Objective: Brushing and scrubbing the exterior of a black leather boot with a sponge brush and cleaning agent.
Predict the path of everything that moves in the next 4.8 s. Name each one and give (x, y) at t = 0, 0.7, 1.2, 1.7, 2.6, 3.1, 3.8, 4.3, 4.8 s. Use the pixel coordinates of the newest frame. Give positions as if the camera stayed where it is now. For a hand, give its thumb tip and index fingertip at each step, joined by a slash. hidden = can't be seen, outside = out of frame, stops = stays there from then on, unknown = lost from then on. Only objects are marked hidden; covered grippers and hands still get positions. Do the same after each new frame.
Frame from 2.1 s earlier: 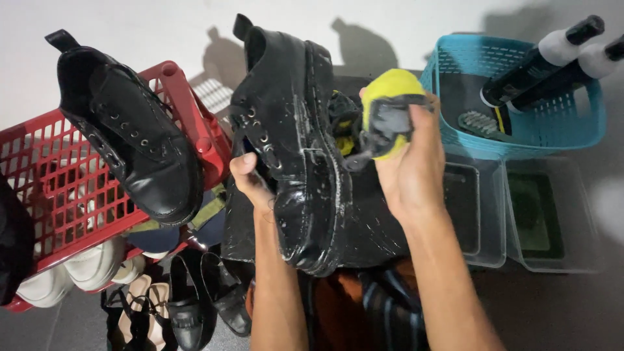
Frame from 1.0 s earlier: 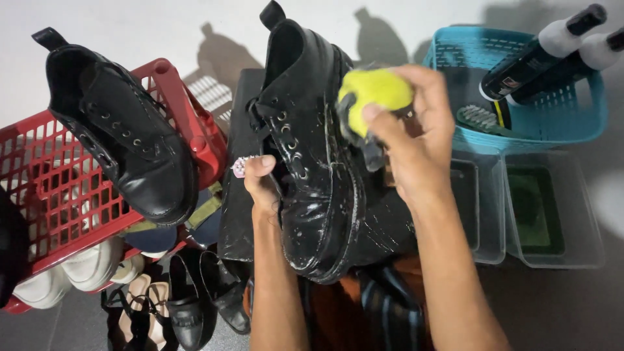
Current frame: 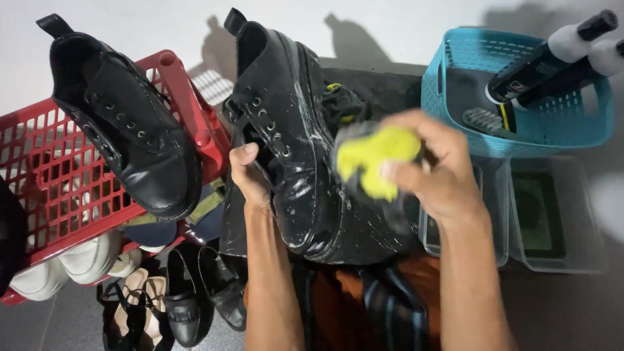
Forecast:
black leather lace-up boot: (285, 141) (288, 145) (296, 141) (296, 142) (286, 139) (291, 139) (304, 141) (308, 143) (302, 144)
yellow and grey cloth: (378, 159) (372, 185) (373, 131) (386, 153) (380, 188) (383, 124) (386, 128) (389, 105) (374, 110)
left hand: (251, 150)/(265, 146) (257, 146)/(274, 138) (262, 147)/(284, 146) (260, 153)/(274, 155) (256, 156)/(264, 126) (263, 156)/(274, 128) (272, 161)/(280, 126) (272, 163)/(282, 151) (267, 163)/(279, 143)
right hand: (388, 169)/(381, 139) (375, 198)/(362, 173) (392, 119)/(382, 103) (382, 160)/(370, 127) (376, 193)/(360, 176) (367, 140)/(386, 89) (375, 138)/(384, 89) (370, 137)/(403, 78) (359, 149)/(388, 86)

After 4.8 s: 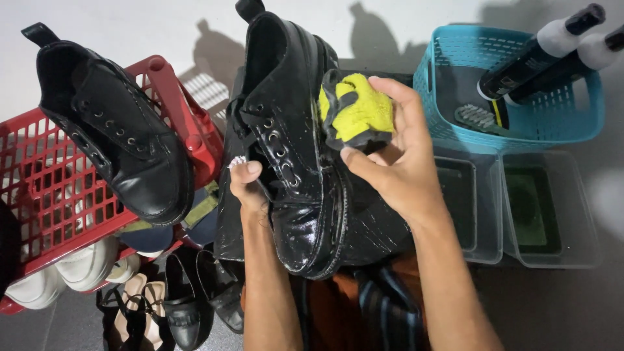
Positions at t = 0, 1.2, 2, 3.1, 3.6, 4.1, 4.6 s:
black leather lace-up boot: (292, 146) (303, 143) (295, 141) (306, 142) (316, 151) (326, 153) (327, 153)
yellow and grey cloth: (357, 111) (376, 101) (358, 114) (374, 102) (391, 92) (400, 87) (409, 86)
left hand: (257, 166)/(269, 145) (270, 164)/(288, 140) (271, 161)/(280, 124) (276, 160)/(290, 148) (282, 167)/(300, 140) (291, 167)/(308, 136) (292, 167)/(310, 130)
right hand: (343, 150)/(369, 86) (347, 130)/(402, 80) (330, 154)/(379, 88) (352, 142)/(402, 86) (367, 123)/(423, 78) (374, 117)/(433, 78) (387, 113)/(442, 81)

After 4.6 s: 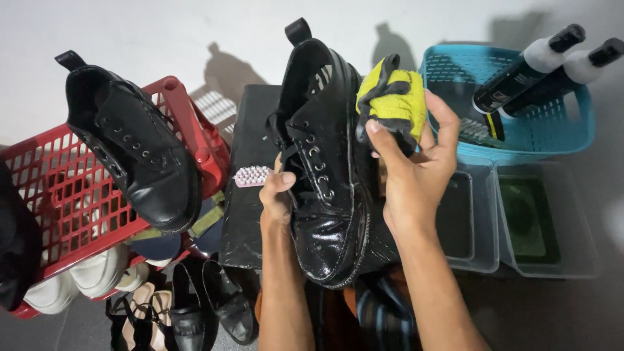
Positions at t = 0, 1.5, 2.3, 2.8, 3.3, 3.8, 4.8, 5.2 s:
black leather lace-up boot: (323, 164) (308, 156) (296, 154) stops
yellow and grey cloth: (391, 103) (360, 116) (366, 111) (359, 117) (351, 121) stops
left hand: (290, 177)/(307, 142) (279, 172)/(288, 138) (267, 171)/(279, 177) (265, 173)/(279, 166) (268, 173)/(265, 186) (267, 171)/(284, 167) (269, 173)/(286, 155) (270, 173)/(287, 164)
right hand: (372, 127)/(421, 98) (343, 140)/(386, 109) (355, 137)/(398, 108) (348, 142)/(388, 113) (337, 146)/(377, 115) stops

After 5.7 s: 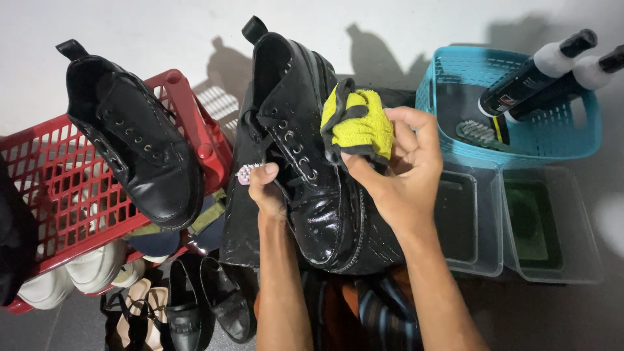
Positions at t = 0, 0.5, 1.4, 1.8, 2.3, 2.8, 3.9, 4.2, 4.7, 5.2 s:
black leather lace-up boot: (304, 154) (302, 153) (299, 153) (301, 153) (298, 152) (309, 153) (305, 149) (304, 150) (285, 151) (286, 151)
yellow and grey cloth: (357, 124) (356, 128) (362, 145) (364, 151) (361, 151) (376, 129) (376, 142) (385, 132) (365, 140) (363, 141)
left hand: (273, 171)/(283, 173) (275, 170)/(294, 156) (273, 168)/(286, 142) (275, 167)/(288, 141) (275, 167)/(286, 141) (285, 167)/(289, 128) (282, 165)/(290, 123) (276, 165)/(288, 131) (249, 159)/(267, 128) (249, 164)/(267, 131)
right hand: (344, 152)/(386, 121) (360, 151)/(385, 122) (348, 169)/(363, 118) (348, 173)/(364, 125) (345, 175)/(360, 129) (376, 132)/(391, 105) (372, 141)/(382, 125) (392, 128)/(398, 119) (367, 136)/(375, 116) (358, 142)/(370, 119)

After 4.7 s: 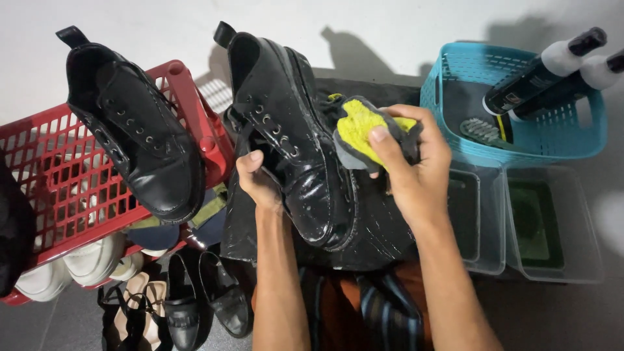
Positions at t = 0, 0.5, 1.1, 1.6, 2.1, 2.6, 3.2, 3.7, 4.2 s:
black leather lace-up boot: (290, 144) (291, 145) (291, 141) (273, 145) (280, 143) (290, 145) (283, 144) (274, 150) (295, 148)
yellow and grey cloth: (374, 135) (371, 136) (382, 154) (377, 185) (374, 224) (374, 140) (369, 169) (377, 143) (355, 139)
left hand: (254, 152)/(272, 121) (254, 157)/(272, 124) (260, 155)/(275, 118) (250, 156)/(225, 113) (241, 161)/(245, 114) (256, 167)/(265, 137) (239, 161)/(250, 122) (232, 161)/(241, 124) (253, 160)/(270, 123)
right hand: (376, 130)/(384, 110) (367, 136)/(379, 113) (387, 133)/(384, 130) (371, 169)/(365, 157) (365, 215)/(354, 204) (371, 139)/(379, 121) (359, 177)/(362, 143) (383, 166)/(380, 111) (352, 165)/(371, 117)

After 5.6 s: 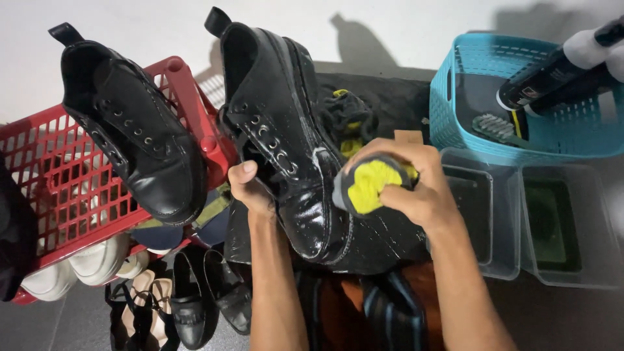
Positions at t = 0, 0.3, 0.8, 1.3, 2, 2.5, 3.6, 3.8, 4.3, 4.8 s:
black leather lace-up boot: (288, 146) (293, 144) (310, 129) (315, 132) (310, 125) (317, 129) (320, 127) (326, 124) (343, 125) (336, 131)
yellow and grey cloth: (373, 184) (379, 202) (367, 218) (407, 188) (377, 210) (403, 204) (403, 140) (417, 132) (418, 124) (433, 127)
left hand: (244, 163)/(259, 115) (262, 168)/(270, 125) (316, 154)/(253, 110) (324, 143)/(244, 109) (333, 148)/(245, 101) (336, 147)/(250, 103) (329, 145)/(245, 106) (339, 151)/(252, 95) (301, 147)/(306, 108) (276, 129)/(286, 105)
right hand: (378, 200)/(352, 172) (388, 214)/(355, 196) (369, 230)/(347, 213) (408, 202)/(396, 174) (379, 234)/(361, 198) (403, 217)/(392, 200) (394, 148)/(404, 125) (412, 127)/(424, 108) (414, 126)/(426, 109) (423, 127)/(438, 109)

